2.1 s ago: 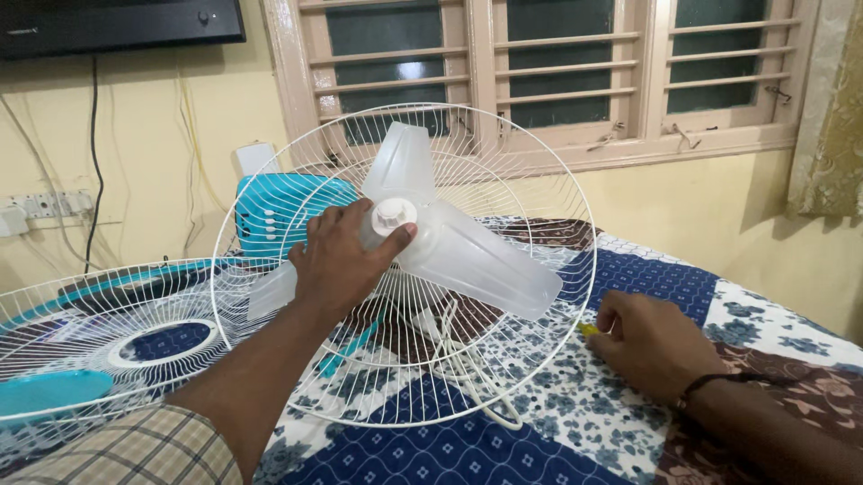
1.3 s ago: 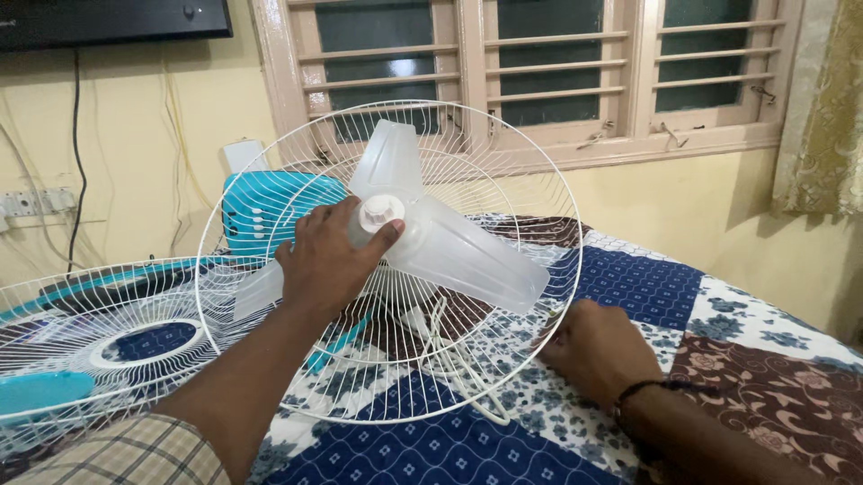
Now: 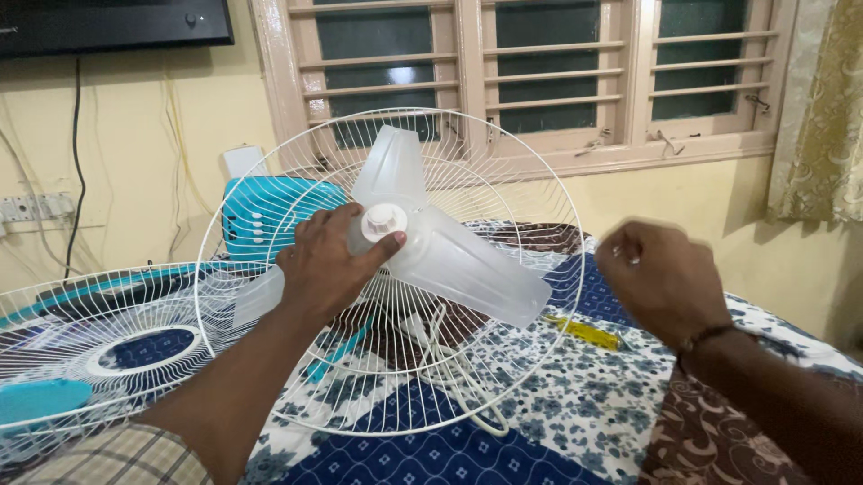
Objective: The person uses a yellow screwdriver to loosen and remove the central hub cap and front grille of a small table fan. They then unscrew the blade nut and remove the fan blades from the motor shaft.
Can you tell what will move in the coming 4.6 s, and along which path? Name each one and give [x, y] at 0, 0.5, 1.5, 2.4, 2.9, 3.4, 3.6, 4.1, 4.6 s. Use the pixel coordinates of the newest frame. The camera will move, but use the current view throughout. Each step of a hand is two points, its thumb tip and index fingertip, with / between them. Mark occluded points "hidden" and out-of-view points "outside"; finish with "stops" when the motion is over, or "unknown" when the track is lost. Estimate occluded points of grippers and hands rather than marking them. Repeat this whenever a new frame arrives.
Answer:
white blade nut: [383, 221] [383, 221] [381, 209] [380, 212] [384, 210] [392, 208] [391, 210] [380, 217] [394, 200]
translucent three-blade fan rotor: [401, 238] [424, 243] [419, 232] [430, 237] [430, 232] [431, 233] stops
left hand: [403, 242]/[359, 214] [439, 248]/[381, 212] [419, 224]/[391, 199] [432, 208]/[389, 229] [424, 229]/[406, 198] [433, 214]/[396, 215] [418, 216]/[406, 213] [413, 193]/[361, 226] [412, 249]/[447, 217]
right hand: [604, 251]/[606, 257] [406, 189]/[435, 180] [450, 217]/[469, 202] [448, 225]/[462, 212] [451, 227]/[464, 215] [452, 230]/[466, 219] [451, 231]/[467, 220] [452, 231]/[468, 220] [450, 232]/[461, 219]

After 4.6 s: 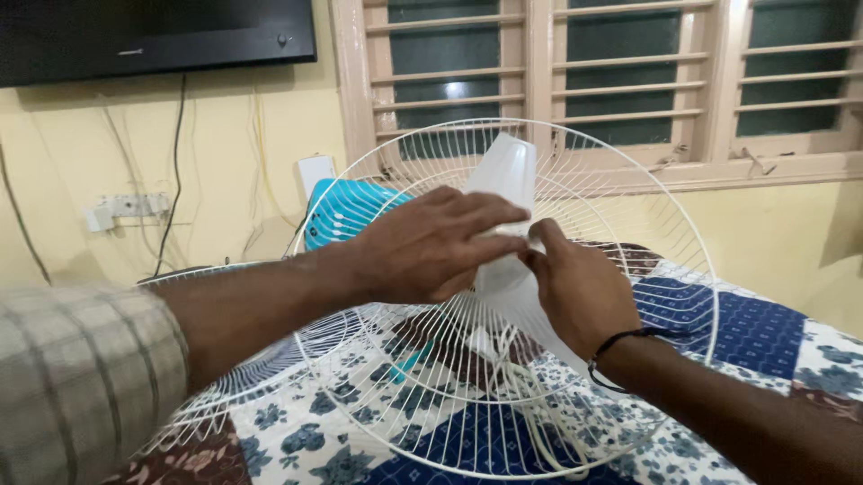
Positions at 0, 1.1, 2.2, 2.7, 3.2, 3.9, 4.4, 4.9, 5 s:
white blade nut: [507, 230] [504, 234] [479, 236] [485, 240] [481, 226] [486, 239] [487, 239] [483, 227] [485, 224]
left hand: [487, 271]/[525, 240] [486, 245]/[495, 233] [473, 256]/[470, 217] [494, 243]/[469, 222] [497, 218]/[459, 238] [462, 252]/[492, 221] [482, 247]/[472, 229] [496, 227]/[458, 228] [498, 224]/[460, 235]
right hand: [524, 254]/[533, 240] [524, 256]/[536, 240] [515, 264]/[500, 209] [512, 280]/[510, 230] stops

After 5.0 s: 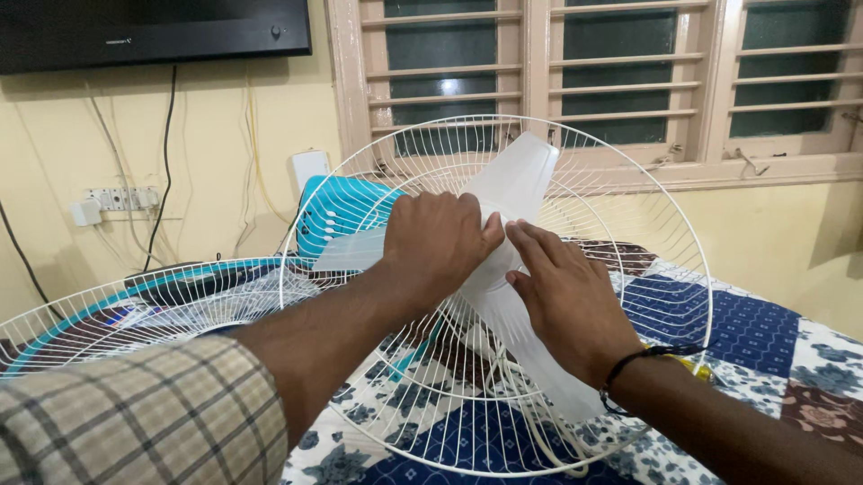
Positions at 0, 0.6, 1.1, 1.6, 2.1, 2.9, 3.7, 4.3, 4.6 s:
white blade nut: [488, 220] [480, 231] [482, 228] [479, 223] [477, 230] [485, 236] [476, 224] [468, 236] [463, 238]
translucent three-blade fan rotor: [496, 253] [490, 249] [491, 250] [490, 251] [486, 249] [491, 252] [484, 240] [479, 260] [465, 257]
left hand: [500, 220]/[461, 231] [484, 245]/[451, 214] [495, 239]/[455, 232] [503, 228]/[452, 241] [462, 236]/[465, 210] [490, 208]/[453, 238] [417, 214]/[395, 206] [415, 253]/[403, 225] [415, 259]/[399, 234]
right hand: [512, 280]/[513, 228] [513, 278]/[513, 228] [511, 278]/[515, 230] [512, 279]/[513, 227] [510, 277]/[511, 225] [511, 281]/[510, 228] [513, 219]/[485, 172] [466, 237]/[469, 227] [457, 232]/[473, 219]

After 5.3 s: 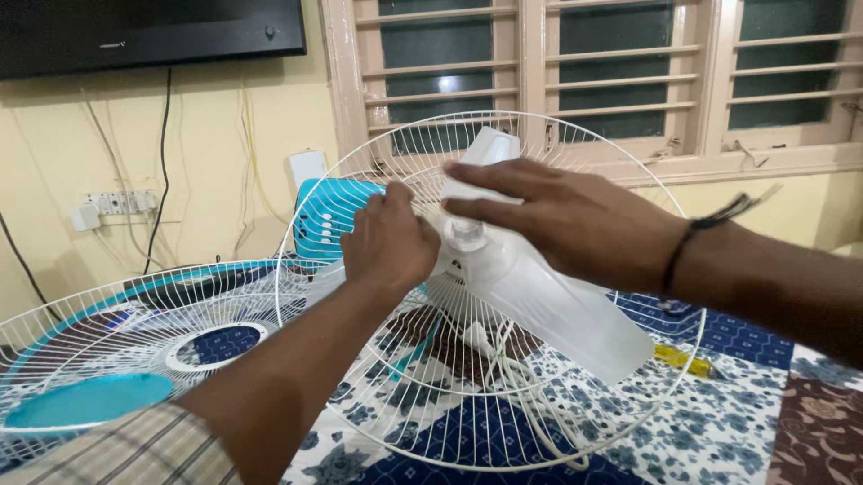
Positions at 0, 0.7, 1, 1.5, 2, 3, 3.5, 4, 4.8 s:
translucent three-blade fan rotor: [479, 249] [466, 259] [447, 253] [477, 245] [478, 257] [468, 253] [455, 251] [480, 247] [492, 249]
left hand: [424, 223]/[408, 197] [413, 252]/[412, 230] [404, 256]/[405, 232] [385, 264]/[390, 228] [405, 234]/[414, 201] [416, 249]/[424, 222] [410, 252]/[418, 223] [419, 185]/[405, 192] [475, 242]/[484, 218]
right hand: [530, 215]/[449, 208] [476, 236]/[461, 233] [454, 230]/[466, 221] [466, 177]/[441, 134] [479, 231]/[460, 225] [461, 232]/[468, 213] [453, 230]/[476, 213] [548, 253]/[558, 261] [556, 253]/[564, 274]

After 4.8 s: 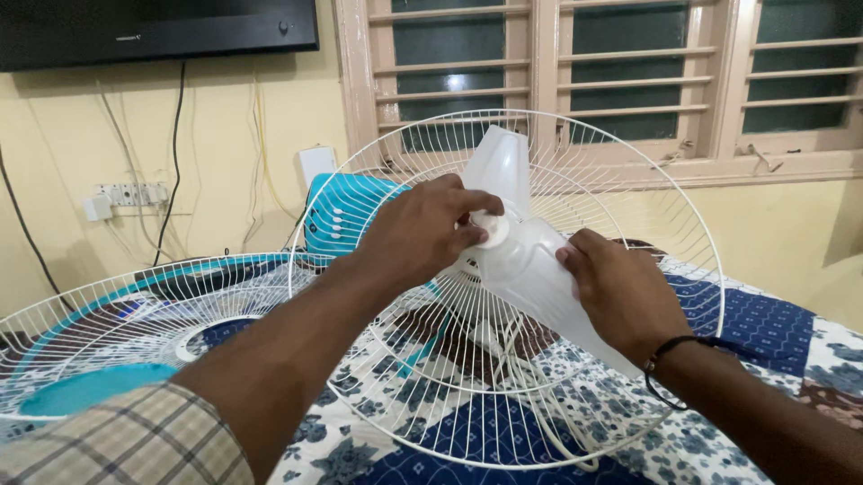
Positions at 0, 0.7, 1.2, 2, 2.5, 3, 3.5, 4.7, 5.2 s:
white blade nut: [489, 229] [483, 226] [488, 221] [484, 223] [475, 229] [470, 228] [481, 225] [476, 226] [484, 215]
translucent three-blade fan rotor: [500, 247] [498, 245] [506, 246] [498, 243] [492, 252] [480, 253] [493, 247] [483, 251] [502, 246]
left hand: [484, 239]/[492, 215] [473, 174]/[451, 224] [505, 227]/[463, 219] [498, 270]/[447, 216] [500, 275]/[444, 220] [496, 280]/[447, 217] [441, 242]/[418, 203] [435, 207]/[427, 187] [502, 218]/[466, 207]
right hand: [565, 251]/[573, 272] [561, 252]/[570, 274] [564, 254]/[573, 271] [552, 207]/[531, 158] [514, 221]/[465, 224] [459, 222]/[503, 212] [522, 214]/[496, 165] [468, 222]/[490, 213] [583, 178]/[583, 165]

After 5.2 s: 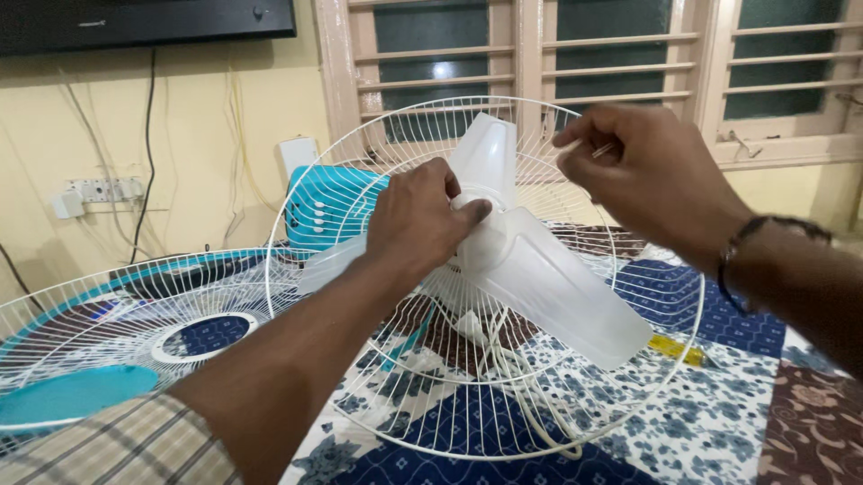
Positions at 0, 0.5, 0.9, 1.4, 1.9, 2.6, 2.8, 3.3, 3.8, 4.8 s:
white blade nut: [472, 206] [485, 218] [469, 218] [483, 211] [483, 215] [467, 218] stops
translucent three-blade fan rotor: [484, 234] [484, 234] [485, 238] [494, 240] [494, 240] [476, 241] [477, 241] [467, 241] [480, 237] [465, 240]
left hand: [490, 209]/[454, 198] [484, 233]/[493, 195] [383, 162]/[422, 197] [494, 209]/[481, 201] [480, 225]/[491, 210] [360, 239]/[373, 233] [365, 232]/[377, 223] [413, 212]/[420, 200] [424, 212]/[424, 191] [407, 221]/[407, 209]
right hand: [571, 167]/[570, 154] [535, 198]/[525, 172] [569, 250]/[572, 252] [505, 248]/[502, 165] [518, 230]/[507, 151] [500, 209]/[450, 221] [477, 221]/[462, 212] [449, 211]/[493, 214] [505, 197]/[494, 152] [443, 219]/[492, 210]

